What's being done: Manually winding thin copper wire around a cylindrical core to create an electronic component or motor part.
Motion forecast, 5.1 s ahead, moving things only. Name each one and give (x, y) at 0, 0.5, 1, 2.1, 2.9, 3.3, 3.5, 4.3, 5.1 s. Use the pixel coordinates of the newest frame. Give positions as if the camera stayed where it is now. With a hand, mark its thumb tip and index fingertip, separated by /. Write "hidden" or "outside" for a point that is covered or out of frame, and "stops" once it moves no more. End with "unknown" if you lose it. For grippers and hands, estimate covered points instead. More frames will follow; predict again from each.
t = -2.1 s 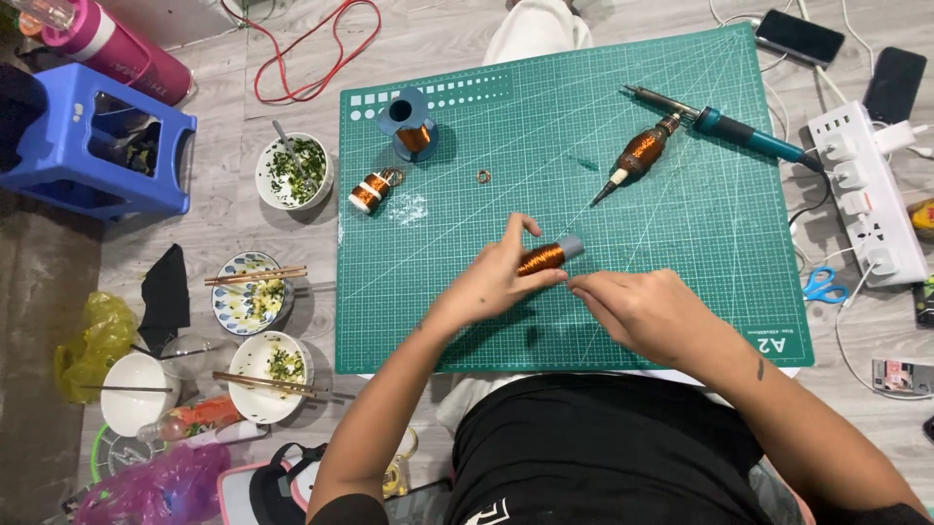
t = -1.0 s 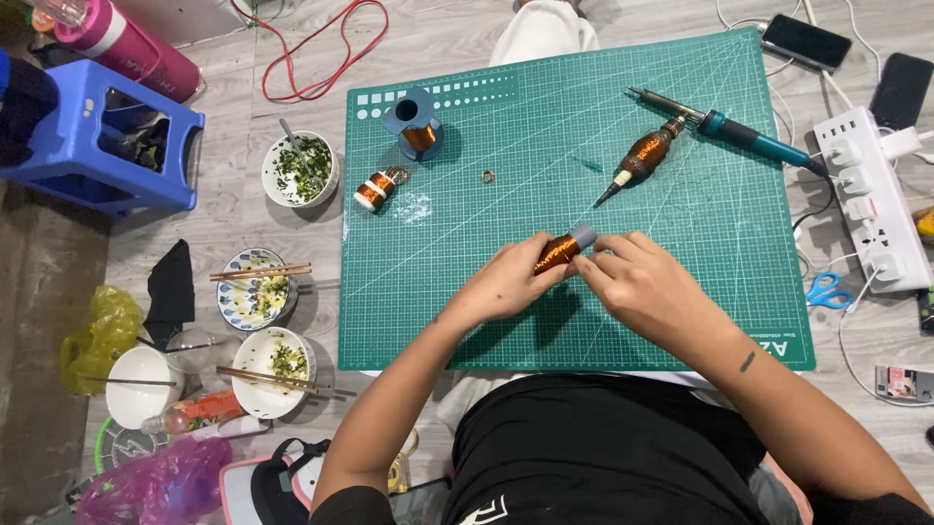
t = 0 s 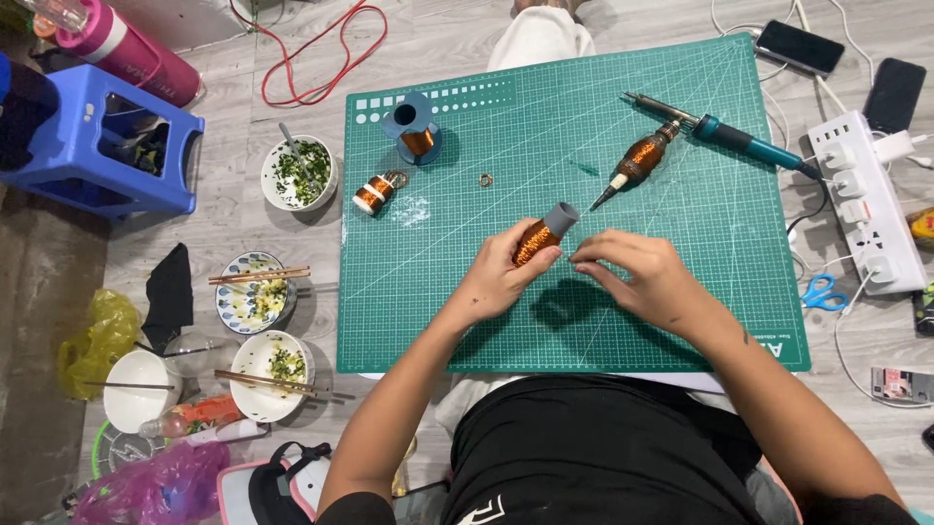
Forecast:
gray tube wound with copper wire: (539, 239) (529, 235) (521, 226) (515, 215) (537, 220) (548, 226) (545, 220) (576, 254) (536, 259)
left hand: (558, 248)/(556, 242) (547, 242)/(547, 237) (538, 234)/(539, 234) (532, 221)/(533, 223) (548, 220)/(558, 227) (557, 219)/(569, 224) (557, 220)/(568, 223) (605, 268)/(591, 247) (558, 268)/(560, 257)
right hand: (583, 261)/(576, 256) (608, 240)/(592, 236) (604, 247)/(591, 249) (607, 246)/(594, 232) (600, 254)/(592, 242) (600, 249)/(593, 240) (598, 253)/(594, 248) (600, 244)/(607, 243) (596, 262)/(588, 262)

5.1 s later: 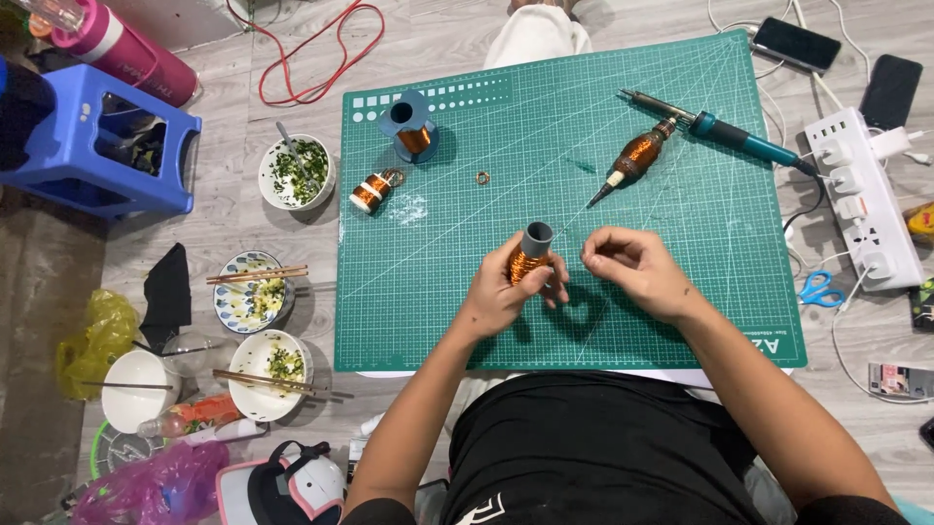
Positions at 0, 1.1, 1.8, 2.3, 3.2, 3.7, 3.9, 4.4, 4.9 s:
gray tube wound with copper wire: (530, 258) (511, 248) (536, 267) (556, 301) (556, 283) (501, 246) (459, 250) (437, 264) (394, 262)
bulb-shaped copper-wound armature: (638, 156) (638, 156) (638, 156) (638, 156) (638, 156) (638, 156) (638, 156) (619, 149) (627, 168)
left hand: (552, 267)/(553, 257) (527, 250)/(524, 254) (555, 288)/(542, 284) (567, 319)/(549, 312) (572, 305)/(556, 294) (523, 251)/(509, 268) (484, 256)/(469, 275) (459, 269)/(445, 288) (417, 260)/(412, 279)
right hand: (590, 261)/(582, 261) (569, 299)/(555, 277) (590, 291)/(585, 318) (585, 296)/(574, 284) (582, 285)/(573, 280) (570, 282)/(552, 273) (602, 198)/(586, 188) (602, 159)/(605, 146) (624, 142)/(649, 131)

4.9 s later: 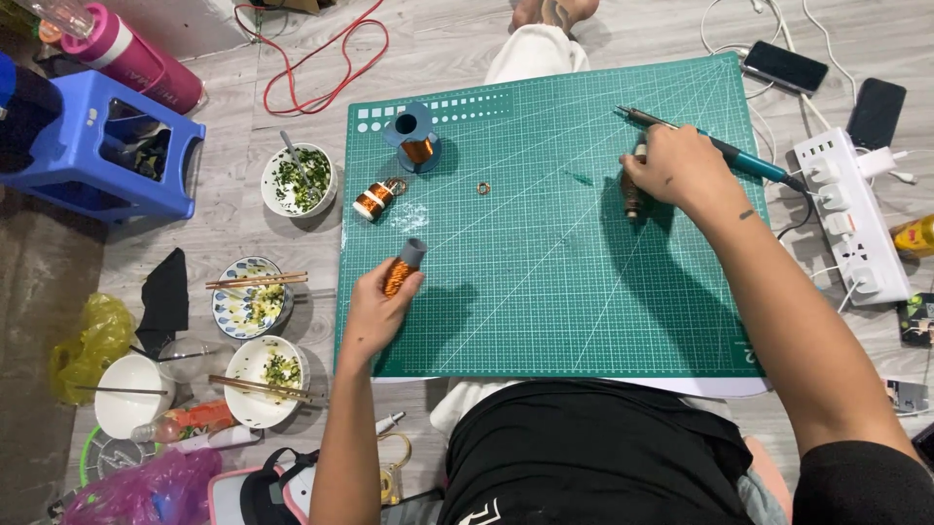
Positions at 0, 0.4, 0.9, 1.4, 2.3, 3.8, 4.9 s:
gray tube wound with copper wire: (401, 271) (430, 315) (530, 323) (555, 369) (567, 334) (585, 316) (577, 253)
left hand: (425, 270)/(418, 288) (459, 325)/(447, 317) (556, 344)/(534, 318) (568, 387)/(540, 379) (565, 352)/(553, 344) (574, 334)/(575, 296) (594, 271)/(598, 243)
right hand: (631, 162)/(655, 152) (558, 229)/(541, 205) (559, 357)/(562, 360) (577, 321)/(567, 322) (589, 272)/(585, 272) (606, 295)/(606, 300) (608, 262)/(615, 278)

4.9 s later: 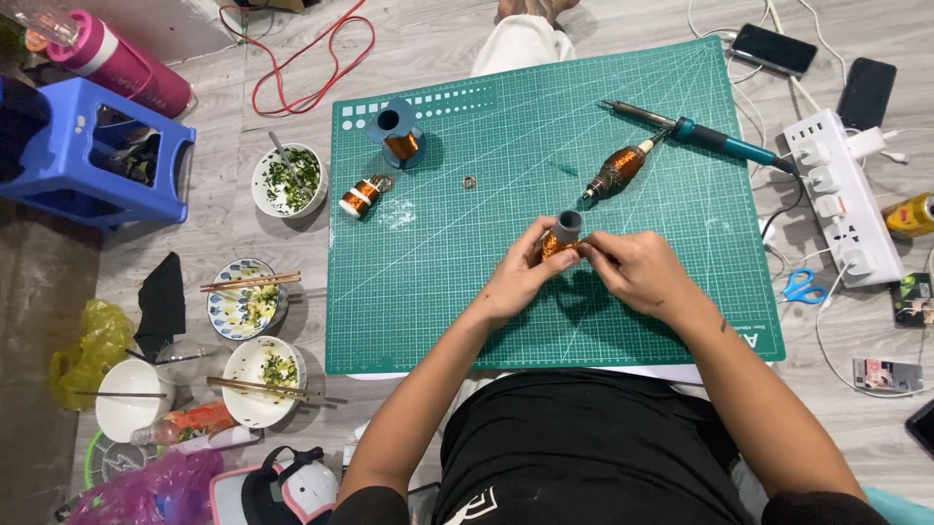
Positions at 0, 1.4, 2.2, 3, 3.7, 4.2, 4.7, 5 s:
gray tube wound with copper wire: (556, 241) (548, 211) (531, 205) (523, 204) (517, 205) (516, 202) (512, 201) (518, 209)
left hand: (573, 257)/(577, 229) (562, 226)/(538, 200) (555, 218)/(543, 187) (551, 210)/(532, 186) (550, 210)/(531, 187) (545, 204)/(528, 185) (542, 203)/(526, 181) (547, 213)/(533, 191)
right hand: (586, 248)/(594, 263) (559, 250)/(560, 264) (568, 211)/(568, 210) (563, 211)/(561, 205) (564, 209)/(560, 205) (563, 214)/(562, 210) (577, 197)/(572, 194) (572, 216)/(570, 211)

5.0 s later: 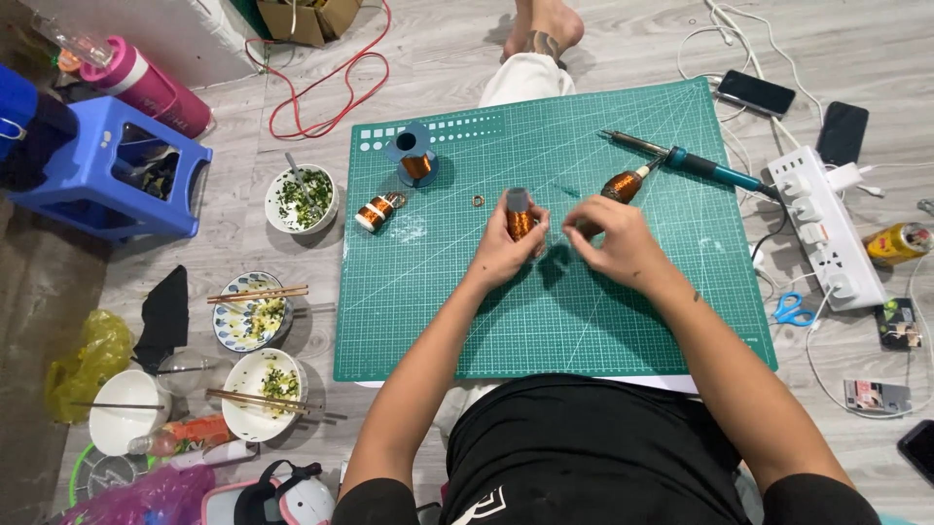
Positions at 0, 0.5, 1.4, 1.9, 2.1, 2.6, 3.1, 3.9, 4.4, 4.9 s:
gray tube wound with copper wire: (520, 220) (536, 226) (514, 215) (512, 226) (519, 224) (543, 227) (530, 227) (565, 228) stops
left hand: (547, 225)/(534, 203) (557, 238)/(549, 214) (537, 224)/(532, 196) (520, 198)/(530, 196) (523, 200)/(534, 193) (539, 210)/(549, 190) (546, 232)/(544, 200) (580, 236)/(581, 203) stops
right hand: (570, 227)/(568, 223) (567, 239)/(559, 223) (562, 249)/(541, 227) (562, 231)/(552, 221) (570, 222)/(562, 215) (579, 211)/(573, 201) (584, 234)/(573, 208) (920, 409)/outside (893, 422)/outside (909, 411)/outside

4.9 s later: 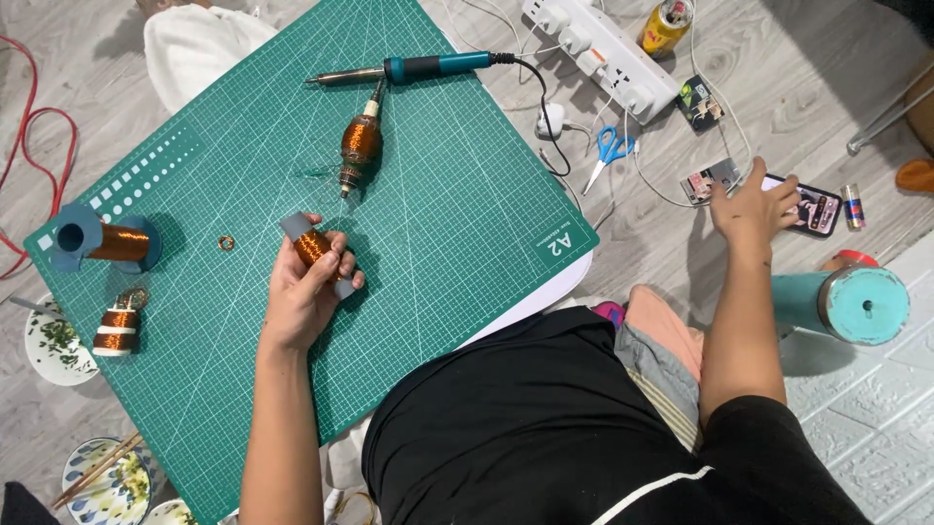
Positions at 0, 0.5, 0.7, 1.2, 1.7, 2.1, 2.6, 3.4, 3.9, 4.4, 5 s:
gray tube wound with copper wire: (317, 254) (285, 262) (256, 244) (245, 274) (241, 279) (238, 280) (250, 279) (245, 265) (282, 276) (280, 282) (222, 264)
left hand: (336, 256)/(319, 212) (310, 284)/(289, 230) (292, 288)/(272, 237) (273, 277)/(241, 239) (244, 276)/(223, 241) (237, 283)/(216, 244) (255, 293)/(223, 246) (259, 271)/(232, 246) (293, 296)/(268, 264) (292, 295)/(266, 258) (244, 272)/(221, 244)
right hand: (715, 181)/(760, 160) (349, 291)/(305, 240) (252, 293)/(204, 253) (276, 276)/(261, 260) (268, 258)/(257, 254) (270, 252)/(257, 253) (266, 242)/(247, 246) (268, 272)/(269, 268) (264, 248)/(257, 250) (276, 246)/(263, 252) (276, 272)/(264, 275)

